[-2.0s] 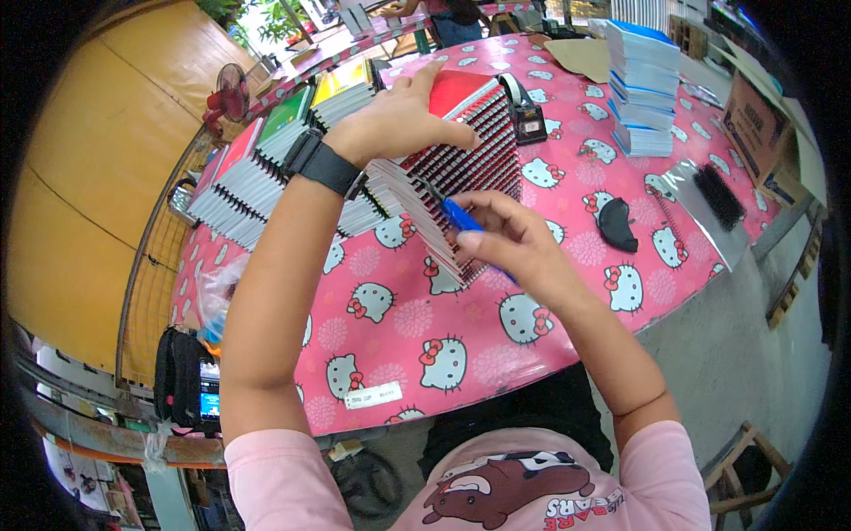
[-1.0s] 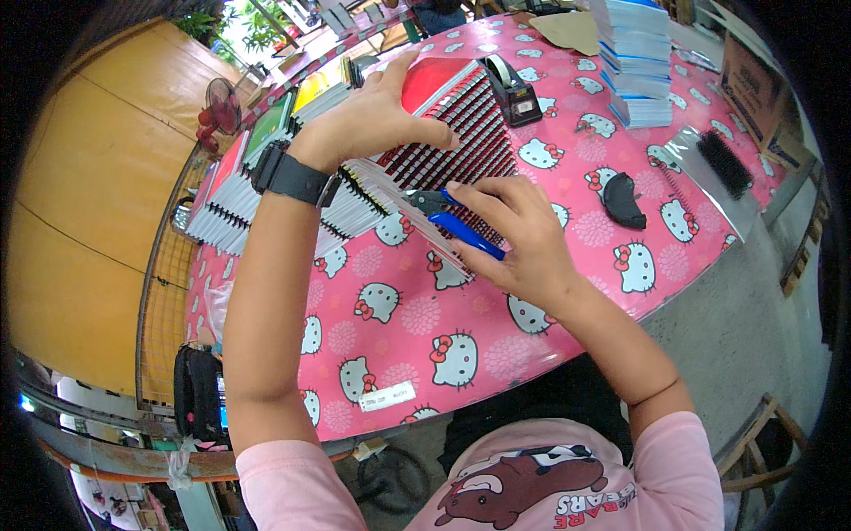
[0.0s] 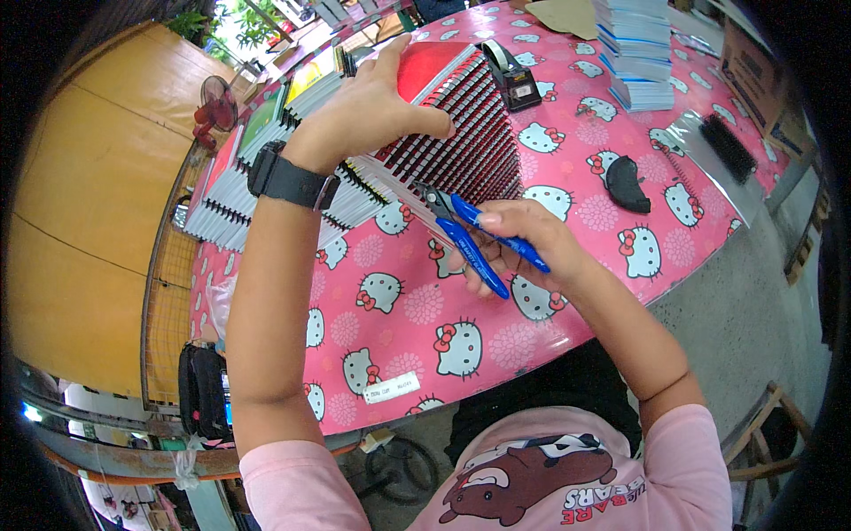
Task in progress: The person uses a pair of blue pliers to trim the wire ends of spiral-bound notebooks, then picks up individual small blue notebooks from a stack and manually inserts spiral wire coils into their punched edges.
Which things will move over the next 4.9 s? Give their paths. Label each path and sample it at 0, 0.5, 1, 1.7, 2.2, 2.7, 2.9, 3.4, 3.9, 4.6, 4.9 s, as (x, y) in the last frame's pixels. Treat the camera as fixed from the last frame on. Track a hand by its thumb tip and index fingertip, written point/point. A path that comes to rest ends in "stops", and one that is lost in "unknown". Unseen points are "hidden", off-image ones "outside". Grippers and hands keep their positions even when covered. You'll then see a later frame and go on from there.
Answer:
blue-handled pliers: (465, 228) (465, 213) (467, 222) (472, 227) (476, 230) (478, 236) (482, 239) stops
left hand: (437, 126)/(398, 43) (434, 124)/(399, 38) (441, 123)/(405, 36) (438, 121)/(402, 35) (438, 124)/(405, 36) (437, 123)/(405, 38) (438, 123)/(406, 41) (439, 121)/(402, 39) (438, 117)/(402, 34) (463, 110)/(422, 27) (472, 104)/(416, 20)
right hand: (474, 240)/(459, 207) (475, 246)/(473, 189) (469, 248)/(470, 199) (481, 245)/(480, 202) (484, 252)/(484, 207) (485, 260)/(485, 214) (490, 255)/(482, 226) (489, 266)/(486, 220) (487, 266)/(479, 236) (491, 259)/(490, 219) (492, 266)/(488, 232)

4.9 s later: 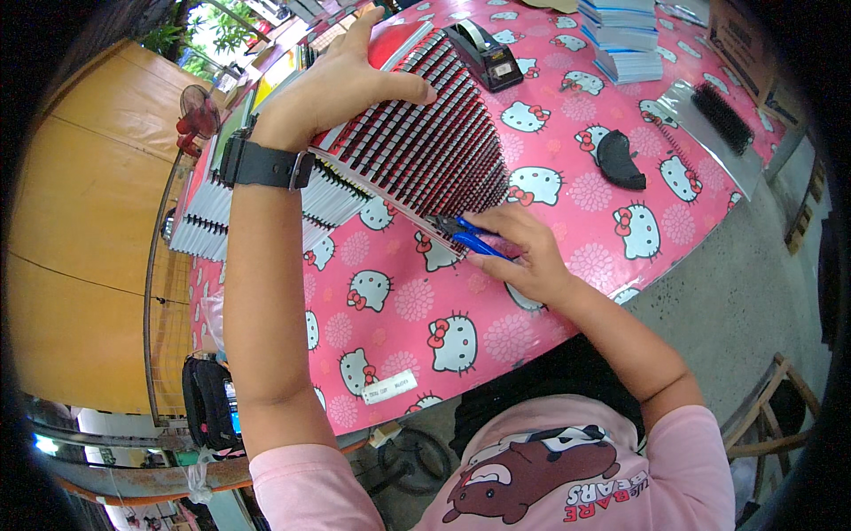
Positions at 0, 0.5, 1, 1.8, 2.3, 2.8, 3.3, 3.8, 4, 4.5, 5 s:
blue-handled pliers: (468, 235) (475, 240) (477, 252) (477, 250) (478, 249) (478, 257) (483, 249) (485, 255) (482, 253) (492, 257) (488, 260)
left hand: (433, 91)/(369, 8) (418, 93)/(344, 21) (433, 86)/(353, 10) (419, 88)/(343, 19) (436, 89)/(355, 18) (413, 90)/(337, 23) (413, 92)/(335, 27) (428, 85)/(347, 9) unknown
right hand: (477, 260)/(470, 223) (483, 268)/(475, 219) (489, 258)/(464, 254) (484, 253)/(467, 245) (491, 261)/(475, 231) (487, 259)/(470, 259) (493, 264)/(489, 226) (489, 280)/(487, 235) (486, 277)/(484, 233) (490, 276)/(479, 257) (493, 267)/(483, 243)

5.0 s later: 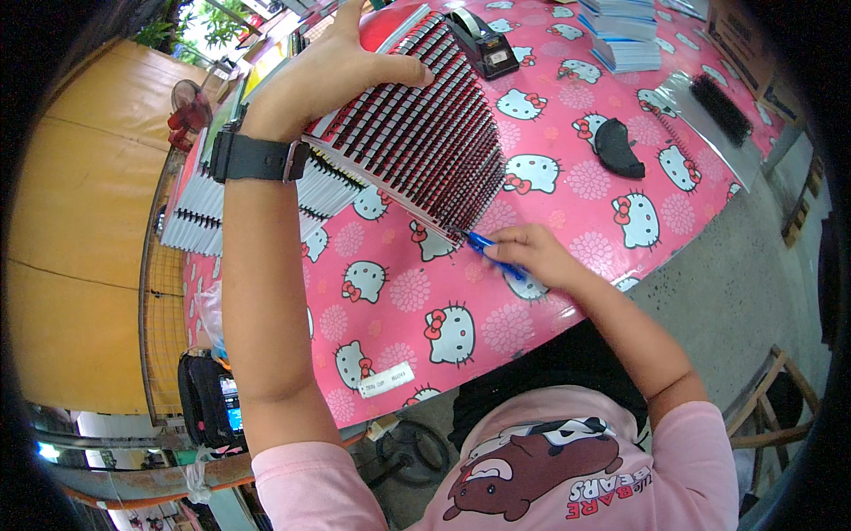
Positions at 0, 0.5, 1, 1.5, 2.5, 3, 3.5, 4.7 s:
left hand: (409, 71)/(334, 5) (408, 70)/(333, 4) (412, 72)/(342, 7) (419, 71)/(340, 8) (435, 65)/outside (433, 70)/(368, 5) (409, 73)/(341, 3) (425, 68)/outside
right hand: (491, 255)/(481, 230) (493, 267)/(485, 225) (495, 258)/(482, 257) (500, 266)/(486, 231) (502, 253)/(496, 235) (498, 274)/(494, 235) (492, 260)/(495, 254) (505, 271)/(498, 236)

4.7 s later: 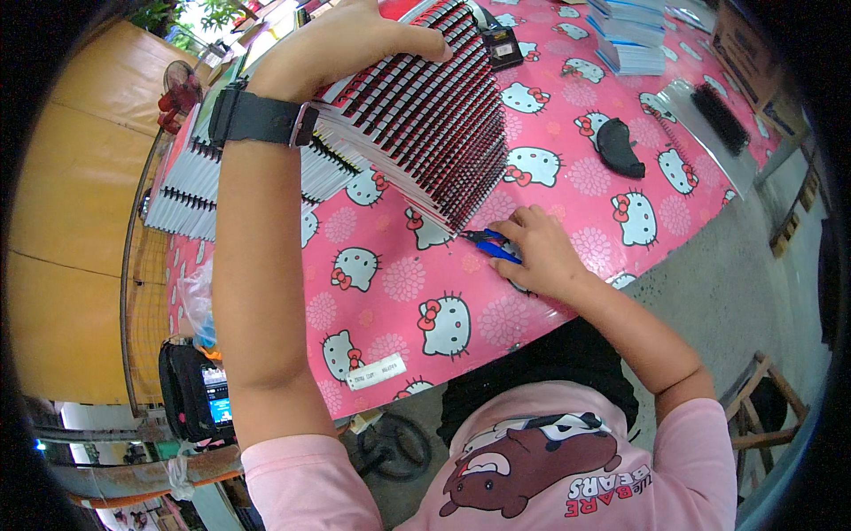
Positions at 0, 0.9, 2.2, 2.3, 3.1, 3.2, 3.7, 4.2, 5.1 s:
blue-handled pliers: (492, 244) (488, 249) (553, 206) (559, 205) (558, 218) stops
stack of red spiral notebooks: (420, 114) (420, 114) (420, 114) (420, 114) (415, 106) (418, 106) (443, 105) (454, 73) (394, 51)
left hand: (444, 47)/outside (450, 50)/outside (262, 31)/(266, 2) (287, 60)/(289, 29) (259, 69)/(305, 40) (271, 60)/(314, 37) (418, 228)/(394, 184) (455, 179)/(436, 167) (428, 143)/(420, 154)
right hand: (500, 264)/(495, 228) (495, 270)/(494, 237) (554, 220)/(559, 183) (554, 213)/(560, 176) outside outside (528, 174)/(519, 170) (510, 101)/(488, 104) (435, 63)/(420, 80)

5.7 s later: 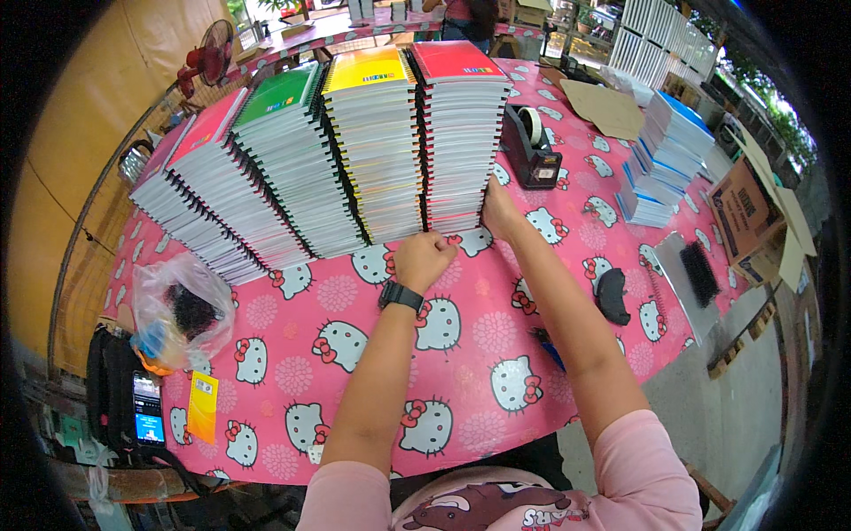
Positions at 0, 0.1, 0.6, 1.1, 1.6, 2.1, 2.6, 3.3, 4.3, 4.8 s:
stack of red spiral notebooks: (459, 139) (454, 140) (440, 135) stops
stack of small blue notebooks: (669, 149) (669, 149) (669, 149) (669, 149) (669, 149) (669, 149) (665, 150) (672, 163) (671, 162) (661, 176)
left hand: (456, 248)/(441, 252) (457, 247)/(443, 250) (453, 250)/(442, 258) (598, 399)/(621, 364) (679, 289)/(682, 278) (636, 125)/(606, 144) (642, 129)/(615, 157) (646, 137)/(648, 165) (630, 142)/(645, 164) (596, 151)/(619, 163)
right hand: (482, 169)/(459, 173) (480, 171)/(458, 174) (564, 274)/(578, 238) (638, 276)/(648, 257) (676, 225)/(670, 228) (690, 177)/(667, 179) (693, 158)/(663, 162) (696, 172)/(663, 178) (698, 127)/(677, 139) (695, 161)/(671, 164)

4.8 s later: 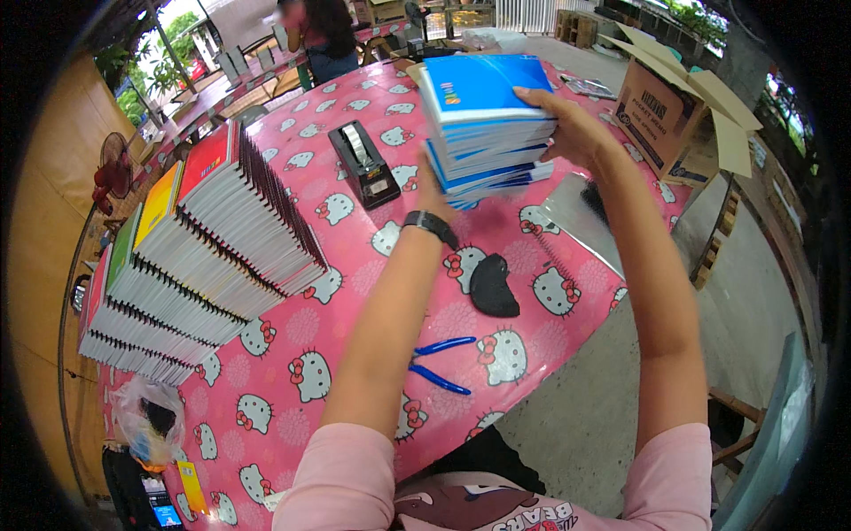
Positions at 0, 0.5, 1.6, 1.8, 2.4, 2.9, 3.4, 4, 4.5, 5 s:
blue-handled pliers: (433, 362) (433, 362) (433, 362) (433, 362) (433, 362) (433, 362) (429, 369) (538, 294) stops
stack of small blue notebooks: (487, 130) (374, 240) (416, 276) (422, 276) (388, 284) (401, 279) (397, 270) (395, 244) stops
left hand: (414, 138)/(459, 134) (344, 198)/(369, 194) (341, 190)/(355, 185) (343, 184)/(348, 182) (313, 195)/(305, 179) (387, 389)/(349, 326) (391, 354)/(356, 304) (390, 314)/(348, 269) (390, 319)/(357, 278) (330, 270)/(345, 245)
right hand: (516, 91)/(512, 106) (398, 253)/(404, 195) (443, 158)/(430, 168) (410, 159)/(403, 173) (417, 192)/(415, 173) (461, 355)/(467, 325) (459, 352)/(467, 328) (444, 275)/(471, 222) (357, 277)/(370, 221) (424, 169)/(410, 186)

